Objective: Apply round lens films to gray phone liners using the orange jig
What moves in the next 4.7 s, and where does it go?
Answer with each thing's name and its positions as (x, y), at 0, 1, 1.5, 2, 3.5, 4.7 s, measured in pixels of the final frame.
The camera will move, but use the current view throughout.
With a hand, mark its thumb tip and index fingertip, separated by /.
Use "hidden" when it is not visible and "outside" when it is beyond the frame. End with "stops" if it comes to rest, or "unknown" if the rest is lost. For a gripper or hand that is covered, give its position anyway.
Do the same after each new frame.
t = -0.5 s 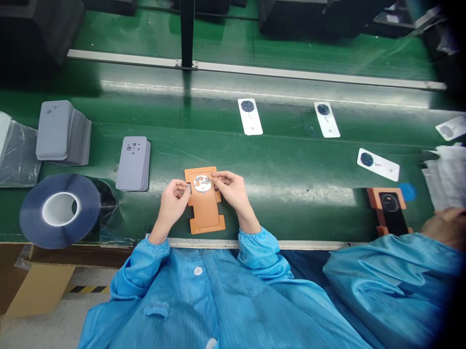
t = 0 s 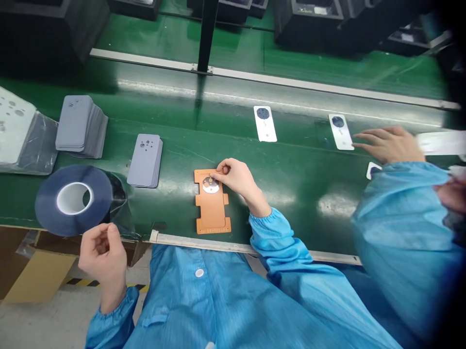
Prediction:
gray phone liner with white reverse side: (143, 160) (143, 160) (144, 161) (173, 192) (213, 203) (214, 191)
left hand: (117, 224)/(113, 223) (153, 219)/(151, 211) (122, 213)/(115, 207) (159, 200)/(174, 198) (208, 234)/(219, 222) (209, 223)/(220, 213)
right hand: (212, 175)/(219, 173) (156, 189)/(154, 188) (154, 187)/(148, 175) (197, 212)/(179, 201) (220, 191)/(209, 178) (223, 204)/(215, 192)

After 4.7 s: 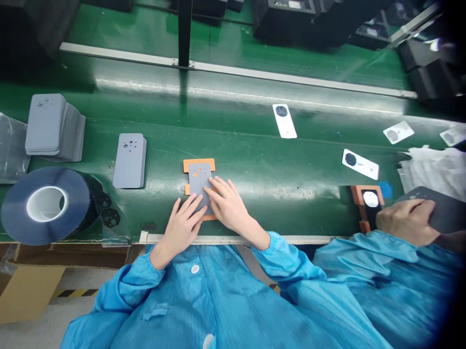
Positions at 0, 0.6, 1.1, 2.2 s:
gray phone liner with white reverse side: (202, 187) (202, 189) (178, 193) (194, 113)
round lens film: hidden hidden (177, 173) (194, 103)
left hand: (198, 219)/(208, 208) (183, 197)/(184, 191) (176, 194)/(173, 186) (116, 222)/(122, 220)
right hand: (211, 199)/(203, 188) (205, 193)/(203, 177) (194, 205)/(190, 193) (200, 131)/(201, 127)

